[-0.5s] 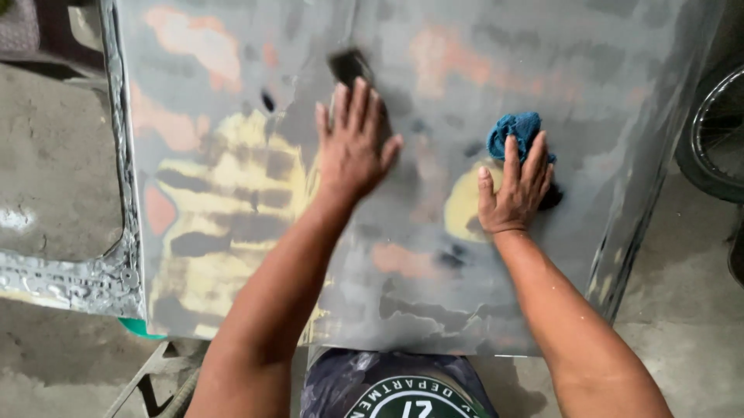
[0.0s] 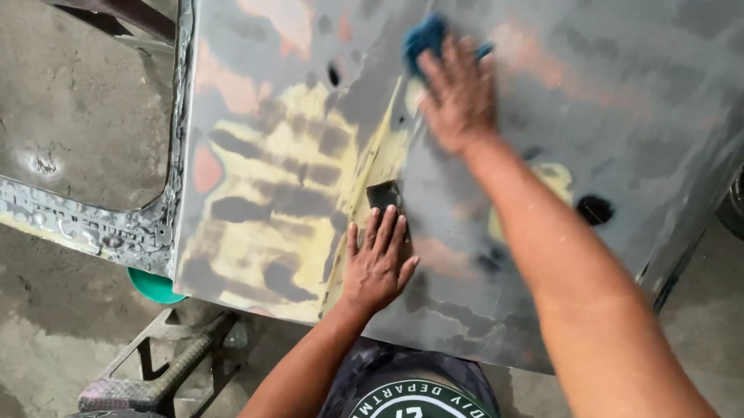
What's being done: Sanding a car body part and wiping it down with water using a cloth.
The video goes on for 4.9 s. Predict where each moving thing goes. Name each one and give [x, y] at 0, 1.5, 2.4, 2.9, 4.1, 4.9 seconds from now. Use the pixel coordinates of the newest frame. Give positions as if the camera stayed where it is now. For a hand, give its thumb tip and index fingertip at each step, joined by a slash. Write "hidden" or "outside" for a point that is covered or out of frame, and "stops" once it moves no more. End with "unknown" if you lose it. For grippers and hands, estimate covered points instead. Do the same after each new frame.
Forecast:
black sandpaper block: [386, 204] [458, 268] [387, 318] [250, 368] [107, 355] [165, 305]
blue cloth: [435, 49] [548, 275] [383, 232] [303, 325] [66, 331] [136, 302]
left hand: [415, 258]/[399, 217] [436, 314]/[455, 276] [394, 358]/[391, 330] [254, 379]/[248, 364] [105, 356]/[108, 354] [162, 299]/[152, 297]
right hand: [422, 99]/[426, 54] [533, 299]/[549, 283] [398, 261]/[381, 239] [298, 326]/[293, 313] [117, 303]/[111, 296] [186, 283]/[175, 279]

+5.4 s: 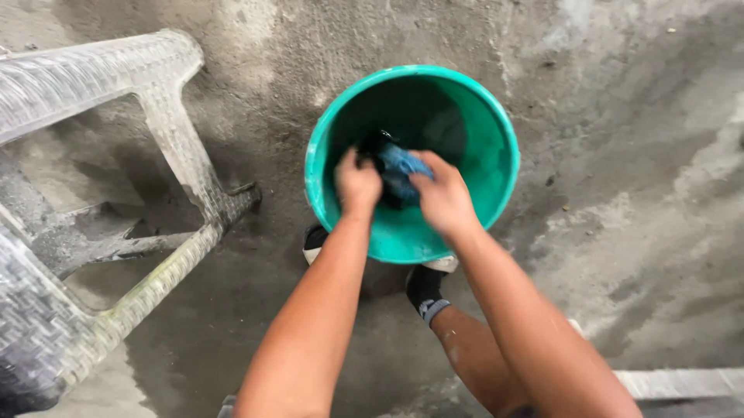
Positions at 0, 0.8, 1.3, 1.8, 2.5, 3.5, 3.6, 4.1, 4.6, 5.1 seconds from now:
black sandpaper block: [370, 151] hidden hidden [387, 150] [415, 199] hidden hidden hidden hidden [417, 287]
blue cloth: [402, 171] [428, 168] [446, 167] [437, 175] [422, 188] [409, 184] [409, 184] [426, 236] [411, 275] [393, 323]
left hand: [369, 159]/[367, 152] [389, 162]/[383, 146] [428, 201]/[431, 185] [391, 155]/[383, 140] [419, 244]/[421, 212] [395, 173]/[393, 168] [392, 166]/[391, 170] [444, 227]/[438, 225] [427, 213]/[424, 205] [358, 278]/[394, 260]
right hand: [415, 179]/[408, 162] [412, 167]/[414, 159] [455, 165]/[461, 157] [416, 167]/[416, 137] [414, 237]/[427, 196] [422, 175]/[429, 159] [416, 192]/[412, 185] [450, 217]/[444, 219] [446, 198]/[459, 187] [441, 313]/[444, 300]

